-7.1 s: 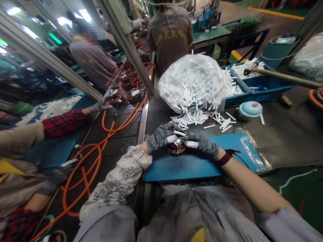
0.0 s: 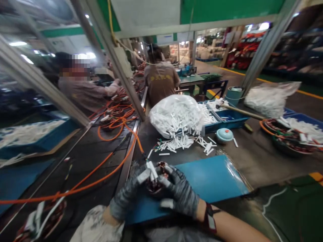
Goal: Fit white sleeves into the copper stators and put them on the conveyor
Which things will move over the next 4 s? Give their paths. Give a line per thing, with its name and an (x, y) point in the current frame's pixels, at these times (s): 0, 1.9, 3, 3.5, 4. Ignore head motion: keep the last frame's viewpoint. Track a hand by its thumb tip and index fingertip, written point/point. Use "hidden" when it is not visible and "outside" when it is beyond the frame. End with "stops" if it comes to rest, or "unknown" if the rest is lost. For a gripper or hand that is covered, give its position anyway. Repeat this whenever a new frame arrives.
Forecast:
copper stator with orange cable: (157, 179) (166, 179) (167, 183) (166, 184) (168, 182)
left hand: (148, 175)/(156, 167) (171, 161)/(167, 163) (165, 172)/(162, 176) (167, 177)/(166, 180) (172, 177)/(165, 176)
right hand: (161, 203)/(159, 178) (173, 175)/(179, 192) unknown

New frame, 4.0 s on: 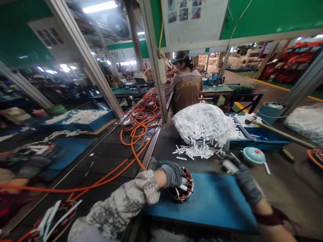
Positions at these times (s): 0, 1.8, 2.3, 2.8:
copper stator with orange cable: (182, 186) (183, 189) (182, 191) (184, 193)
left hand: (187, 182)/(179, 180) (193, 183)/(189, 172) (192, 175)/(191, 168) (189, 183)/(193, 178)

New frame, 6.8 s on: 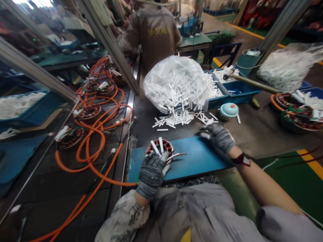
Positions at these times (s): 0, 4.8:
copper stator with orange cable: (160, 153) outside
left hand: (167, 161)/(168, 152) (161, 161)/(156, 143)
right hand: (198, 134)/(197, 134) (199, 151)/(197, 148)

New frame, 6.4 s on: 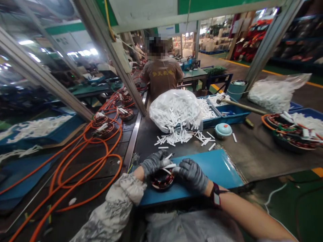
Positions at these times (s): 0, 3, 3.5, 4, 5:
copper stator with orange cable: (162, 175) (170, 183) stops
left hand: (172, 161)/(170, 157) (173, 176)/(177, 167) (171, 172)/(172, 153) (169, 172)/(174, 164) (172, 195)/(166, 171)
right hand: (177, 171)/(173, 170) (174, 173)/(170, 175) (174, 170)/(165, 166) (171, 169)/(169, 172) (177, 182)/(174, 180)

